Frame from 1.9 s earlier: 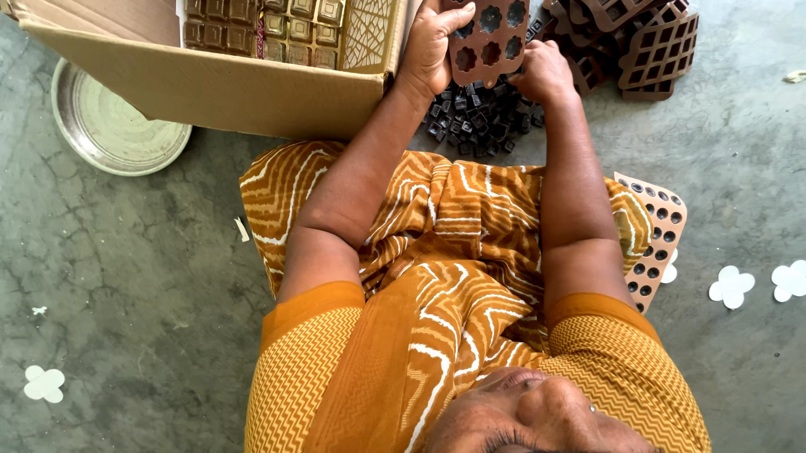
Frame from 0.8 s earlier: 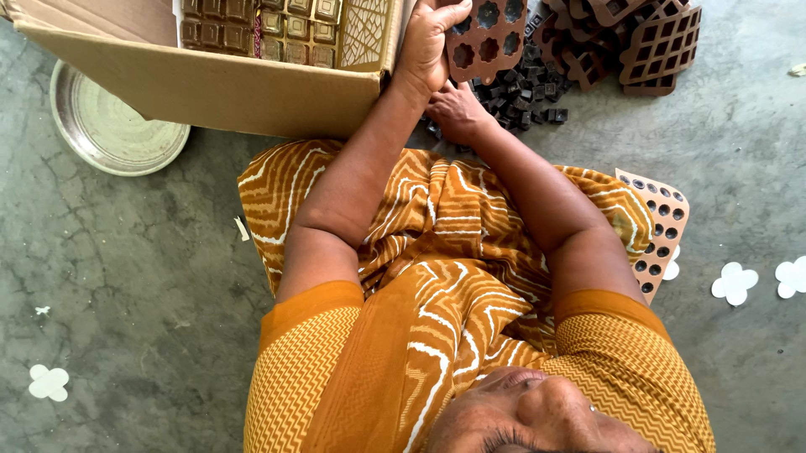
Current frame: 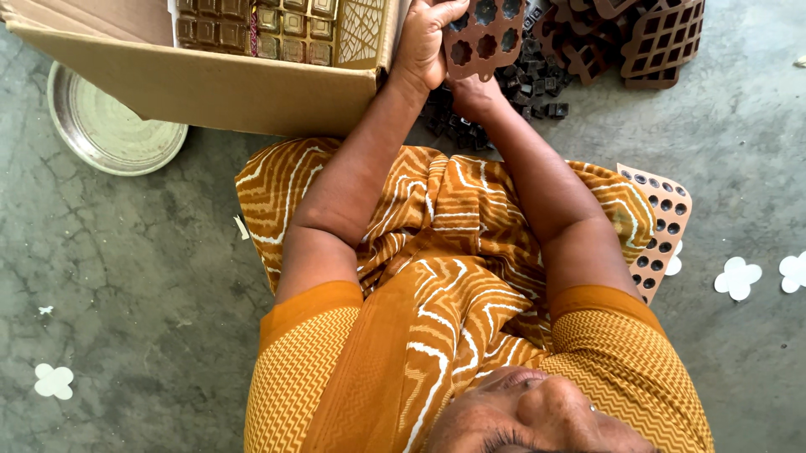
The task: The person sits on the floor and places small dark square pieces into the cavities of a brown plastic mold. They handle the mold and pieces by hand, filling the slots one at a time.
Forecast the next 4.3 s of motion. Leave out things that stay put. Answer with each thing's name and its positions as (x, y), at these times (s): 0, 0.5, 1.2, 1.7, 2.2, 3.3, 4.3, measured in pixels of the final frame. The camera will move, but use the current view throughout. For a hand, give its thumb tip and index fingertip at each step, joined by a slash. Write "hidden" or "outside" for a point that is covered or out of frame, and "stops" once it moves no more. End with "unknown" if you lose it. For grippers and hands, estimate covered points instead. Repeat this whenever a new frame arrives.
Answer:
right hand: (460, 90)/(443, 73) (487, 71)/(482, 63) (487, 80)/(479, 77) (513, 63)/(507, 52) (490, 71)/(479, 64) (476, 84)/(461, 86) (557, 49)/(541, 41)

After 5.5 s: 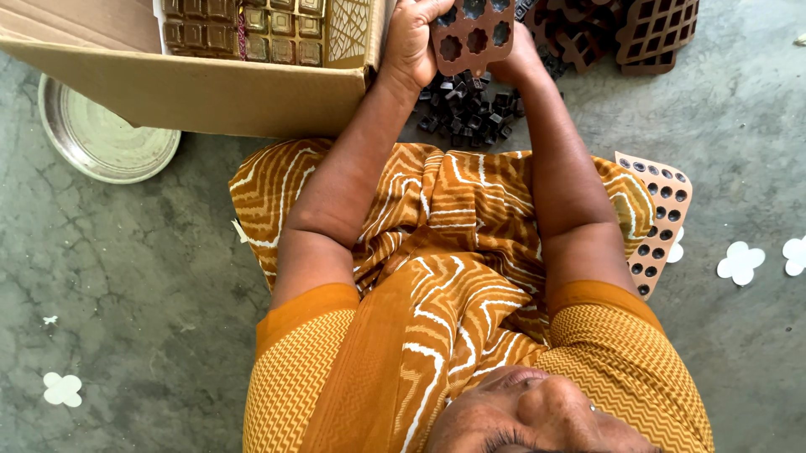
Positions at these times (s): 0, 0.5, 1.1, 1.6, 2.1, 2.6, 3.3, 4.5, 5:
right hand: (474, 52)/(478, 36) (496, 66)/(515, 5) (461, 107)/(439, 80) (502, 35)/(504, 19) (524, 57)/(526, 50) outside (491, 60)/(496, 39) (487, 56)/(486, 36) (484, 57)/(485, 33)

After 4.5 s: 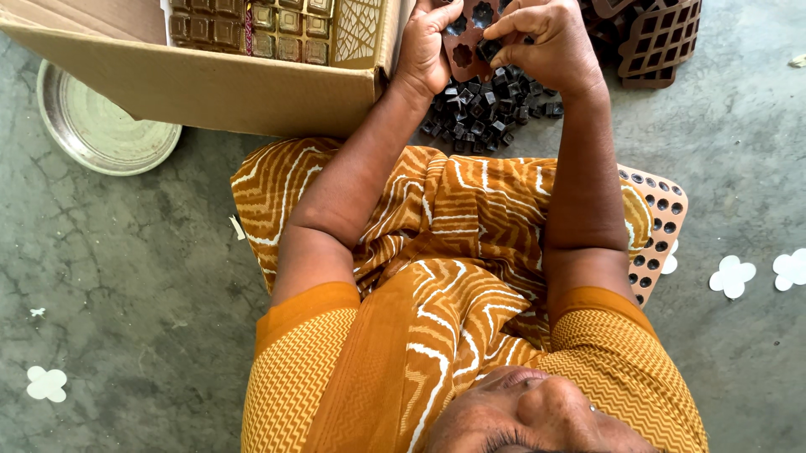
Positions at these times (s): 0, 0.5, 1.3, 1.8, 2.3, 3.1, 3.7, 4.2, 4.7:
brown flower-cavity mold: (480, 31) (479, 31) (479, 26) (489, 14) (484, 12) outside outside (486, 11) (484, 18)
small dark square piece: (489, 49) (488, 49) (495, 35) (491, 23) (487, 20) (485, 19) (500, 16) (490, 34) (488, 39)
left hand: (454, 3)/outside (452, 5)/outside (462, 6)/outside outside (451, 0)/outside outside outside (465, 1)/outside (464, 6)/outside
right hand: (491, 59)/(491, 39) (488, 60)/(490, 36) (491, 50)/(499, 21) outside/(600, 5) (418, 110)/(412, 72) (475, 31)/(480, 21) (480, 31)/(480, 23) outside (488, 55)/(493, 19)

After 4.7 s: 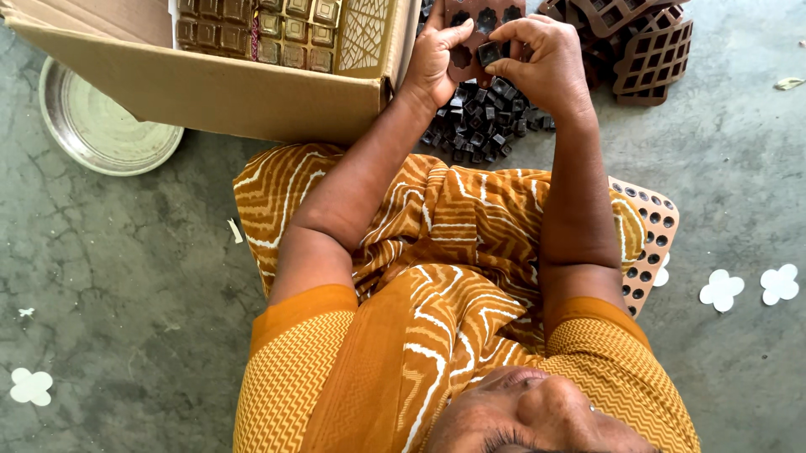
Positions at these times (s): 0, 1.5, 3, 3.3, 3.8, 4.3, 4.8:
left hand: (467, 23)/outside (468, 28)/outside (477, 29)/(481, 3) (470, 22)/(475, 16) (469, 17)/(473, 8) stops
right hand: (489, 69)/(495, 36) (490, 76)/(491, 43) (492, 50)/(514, 43) (521, 20)/(524, 29) (384, 97)/(388, 74) (437, 113)/(438, 88) (485, 89)/(489, 61)

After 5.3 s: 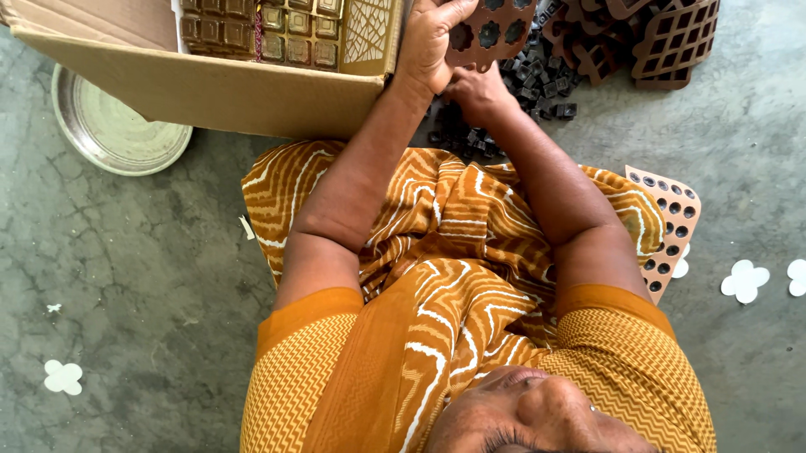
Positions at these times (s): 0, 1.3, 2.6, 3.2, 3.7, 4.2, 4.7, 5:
right hand: (463, 110)/(446, 99) (470, 95)/(479, 67) (465, 88)/(478, 58) (538, 109)/(563, 79) (512, 69)/(510, 39) (575, 43)/(564, 16) (562, 55)/(572, 28) (587, 37)/(582, 25)

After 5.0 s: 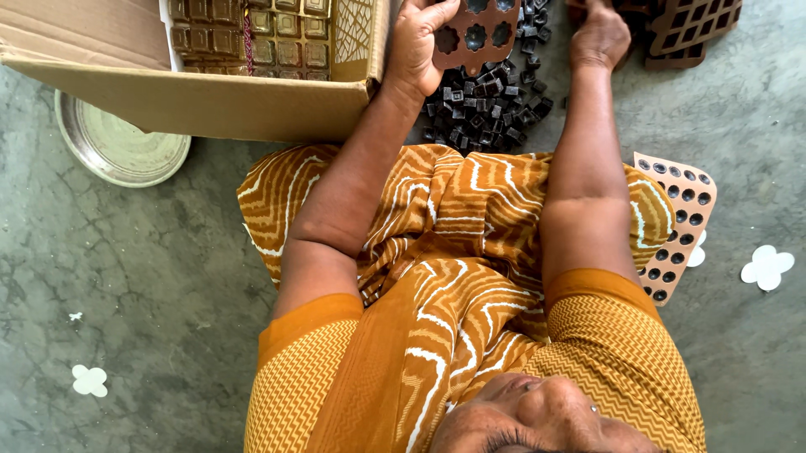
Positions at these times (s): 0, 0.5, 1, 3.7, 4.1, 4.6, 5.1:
brown flower-cavity mold: (476, 21) (472, 22) (468, 32) (465, 7) outside outside outside
small dark square piece: (475, 37) (470, 37) (464, 47) (466, 4) (466, 10) (465, 8) (479, 20)
left hand: (451, 3)/outside (450, 5)/outside (461, 6)/outside outside outside outside outside
right hand: (592, 19)/(585, 7) (564, 39)/(563, 33) (582, 114)/(589, 100) (482, 30)/(497, 7) outside outside (509, 20)/(521, 13)

